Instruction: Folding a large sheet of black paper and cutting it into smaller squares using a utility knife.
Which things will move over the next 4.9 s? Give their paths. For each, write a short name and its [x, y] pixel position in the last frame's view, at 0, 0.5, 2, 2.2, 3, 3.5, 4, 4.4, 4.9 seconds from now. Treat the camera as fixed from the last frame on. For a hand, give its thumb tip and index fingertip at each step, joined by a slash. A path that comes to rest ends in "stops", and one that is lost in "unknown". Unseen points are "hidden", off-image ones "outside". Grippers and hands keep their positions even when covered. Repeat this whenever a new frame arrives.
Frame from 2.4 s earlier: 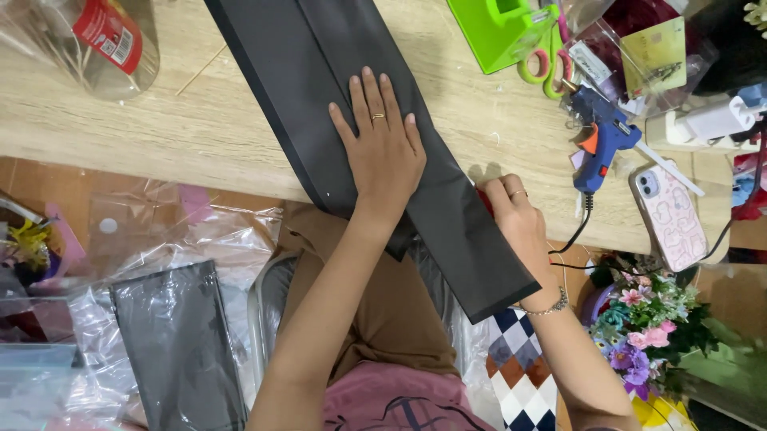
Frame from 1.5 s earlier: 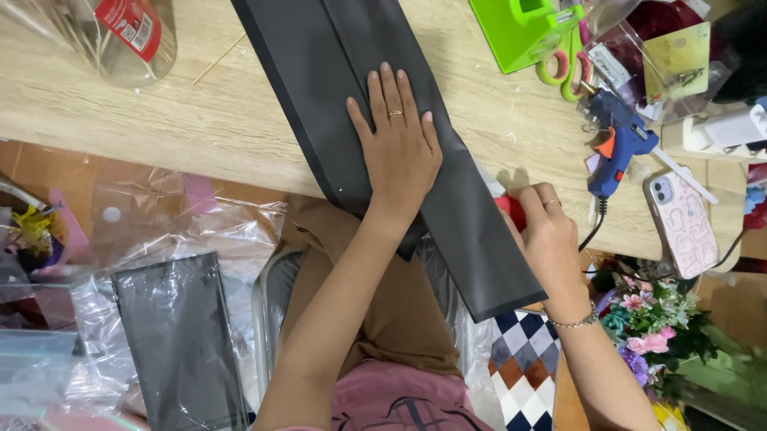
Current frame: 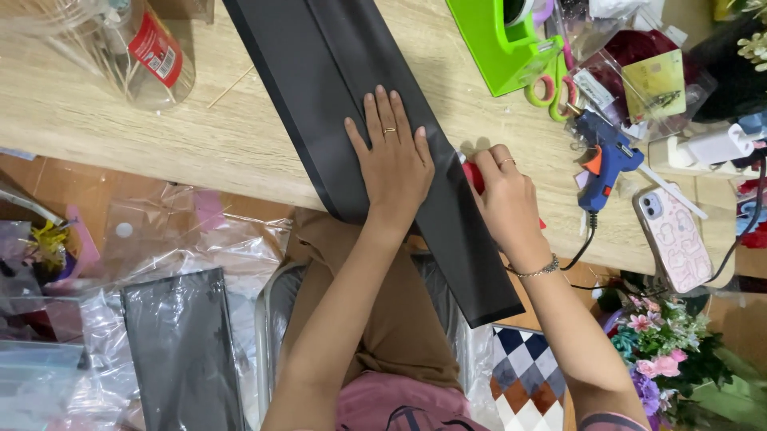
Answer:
folded black paper: [369, 132] [368, 134] [379, 143] [376, 146] [372, 127] [380, 140] [381, 134] [375, 141] [373, 139]
red utility knife: [477, 180] [476, 168] [431, 72] [416, 40] outside [499, 90] [561, 172] [552, 144] [557, 134]
left hand: [421, 127]/[394, 92] [423, 127]/[395, 92] [389, 58]/[351, 26] [386, 54]/[348, 19] [382, 58]/[346, 23] [391, 59]/[355, 21] [392, 69]/[358, 35] [397, 68]/[364, 36] [392, 70]/[358, 39]
right hand: [461, 172]/[471, 162] [460, 165]/[474, 153] [417, 71]/[430, 60] [405, 38]/[419, 26] outside [486, 88]/[489, 86] [561, 171]/[586, 158] [537, 155]/[558, 143] [548, 164]/[551, 132]

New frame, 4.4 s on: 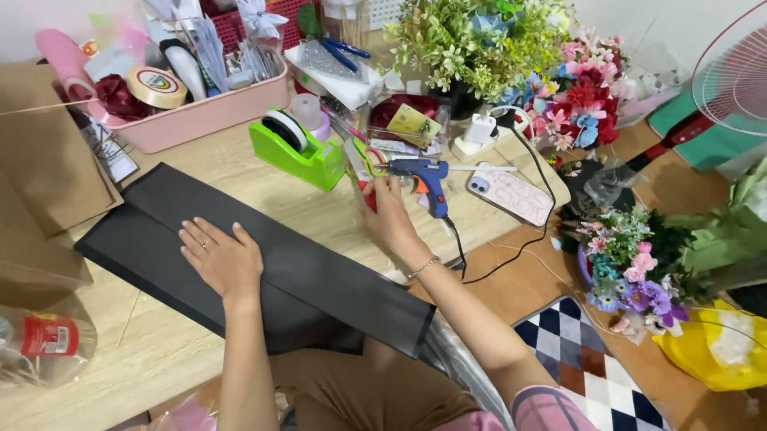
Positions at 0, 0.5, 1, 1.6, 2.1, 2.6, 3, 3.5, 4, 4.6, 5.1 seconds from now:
folded black paper: [258, 278] [254, 278] [254, 275] [252, 281] [247, 276] [252, 280] [264, 302] [269, 297] [275, 304] [287, 322] [284, 320]
left hand: [233, 225]/[198, 222] [231, 228]/[195, 226] [230, 230]/[195, 226] [227, 228]/[191, 226] [227, 229]/[188, 226] [220, 227]/[180, 225] [178, 237]/[164, 231] [289, 422]/[295, 386] [349, 384]/[346, 362] [364, 391]/[363, 367] [367, 399]/[354, 369]
right hand: [362, 208]/[367, 193] [364, 213]/[351, 193] [337, 268]/[340, 249] [453, 306]/[438, 307] [400, 320]/[396, 317] [392, 355]/[388, 344] [399, 361]/[392, 354] [413, 352]/[407, 347] [420, 365]/[410, 352] [444, 358]/[427, 348] [420, 343]/[431, 330]

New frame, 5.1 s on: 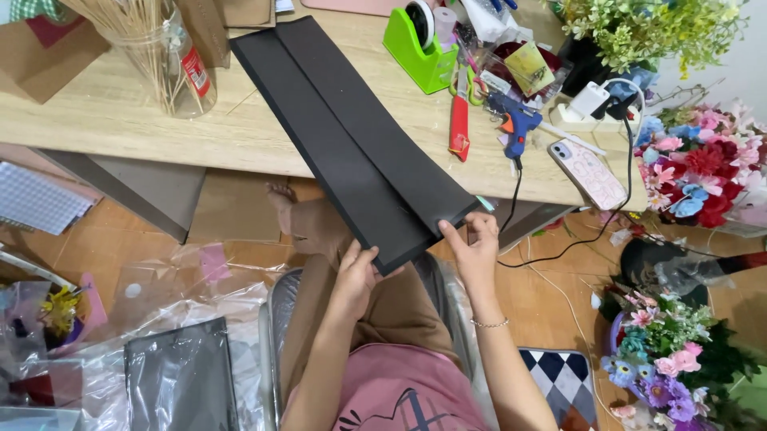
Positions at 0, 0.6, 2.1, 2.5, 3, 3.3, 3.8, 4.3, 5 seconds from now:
folded black paper: [351, 144] [350, 144] [348, 143] [357, 146] [360, 153] [354, 151] [369, 161] [415, 178] [407, 169]
left hand: [373, 248]/[373, 228] [380, 252]/[374, 227] [378, 244]/[379, 230] [371, 244]/[354, 211] [420, 201]/[415, 173] [386, 152]/[375, 125] [339, 112]/[326, 89] [319, 100]/[305, 79] [339, 110]/[304, 82]
right hand: [440, 225]/[453, 224] [410, 246]/[403, 245] [422, 232]/[415, 222] [421, 239]/[425, 226] [428, 243]/[433, 233] [426, 246]/[424, 232] [456, 250]/[457, 228] [547, 248]/[555, 218] [536, 240]/[534, 238]

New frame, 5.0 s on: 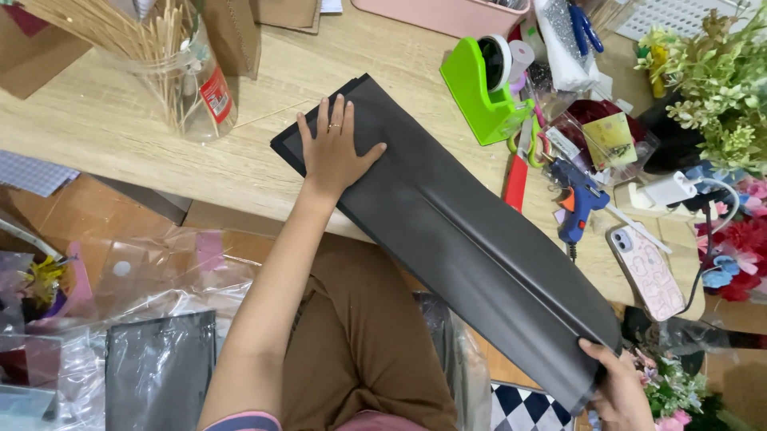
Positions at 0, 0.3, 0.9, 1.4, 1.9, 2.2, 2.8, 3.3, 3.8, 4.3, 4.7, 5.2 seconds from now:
folded black paper: [453, 233] [453, 234] [451, 231] [471, 240] [460, 237] [435, 222] [380, 193] [380, 195] [388, 198] [392, 200] [384, 205] [388, 209]
left hand: [383, 146]/[346, 104] [386, 145]/[346, 100] [461, 219]/[462, 182] [457, 225]/[457, 189] [449, 324]/[444, 249] [426, 273]/[425, 257] [384, 255]/[374, 294] [359, 267]/[377, 273] [351, 261]/[371, 259] [352, 259]/[369, 254] [349, 253]/[350, 234] [347, 253]/[345, 232]
right hand: [589, 348]/[583, 335] [587, 340]/[578, 342] [586, 335]/[578, 338] [650, 327]/[654, 304] [676, 259]/[679, 224] [578, 151]/[611, 71] [487, 228]/[495, 203] [475, 241]/[485, 211] [461, 254]/[473, 207] [452, 271]/[465, 222] [446, 267]/[462, 225] [432, 266]/[450, 225]

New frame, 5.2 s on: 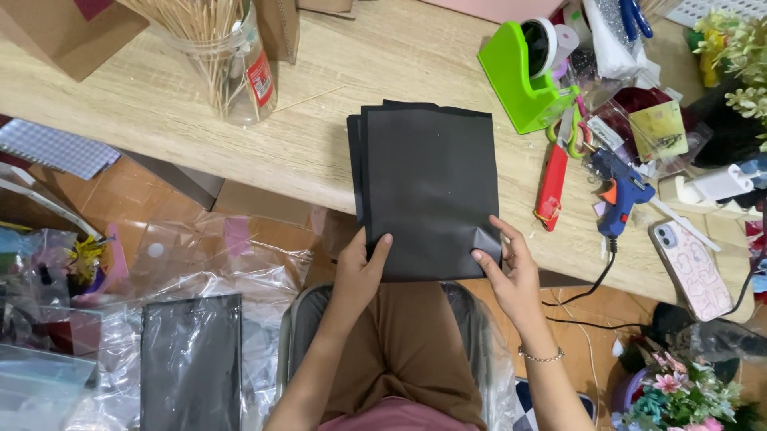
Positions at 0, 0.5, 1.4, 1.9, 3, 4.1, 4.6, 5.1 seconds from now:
folded black paper: [427, 194] [428, 195] [459, 217] [477, 218] [434, 146] [458, 161] [451, 129] [445, 139]
left hand: [386, 236]/[382, 216] [391, 236]/[393, 247] [323, 226]/[321, 209] [376, 209]/[373, 187] [347, 138]/[327, 118] [351, 157]/[337, 118] [353, 150]/[353, 137] [381, 166]/[342, 126]
right hand: [469, 253]/[489, 213] [489, 260]/[532, 227] [501, 274]/[520, 262] [542, 249]/[571, 225] [480, 180]/[507, 155] [503, 168]/[535, 147] [494, 169]/[519, 149] [484, 178]/[506, 159]

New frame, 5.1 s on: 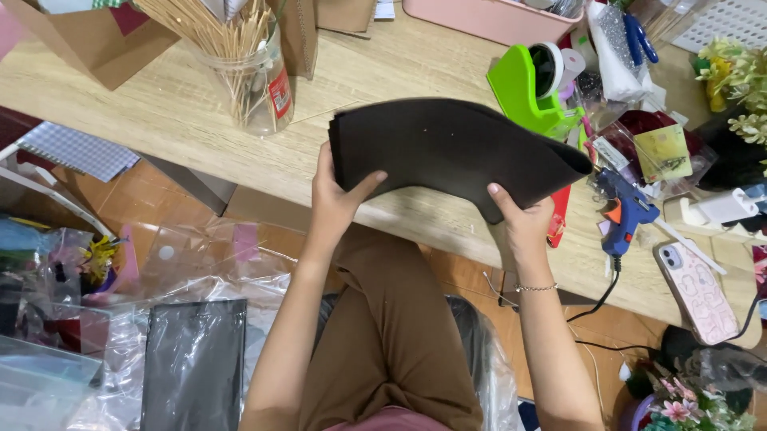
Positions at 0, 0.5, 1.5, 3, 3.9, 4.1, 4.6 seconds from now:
folded black paper: [453, 152] [462, 176] [449, 174] [445, 161] [447, 158] [451, 159] [461, 146]
left hand: [391, 176]/[355, 136] [389, 189]/[376, 145] [374, 182]/[368, 162] [385, 170]/[382, 180] [368, 175]/[372, 170] [373, 177]/[375, 172] [373, 172]/[374, 177]
right hand: [490, 191]/[512, 174] [490, 194]/[514, 173] [481, 201]/[502, 177] outside [485, 192]/[506, 174] [489, 192]/[509, 174] [484, 194]/[496, 180]

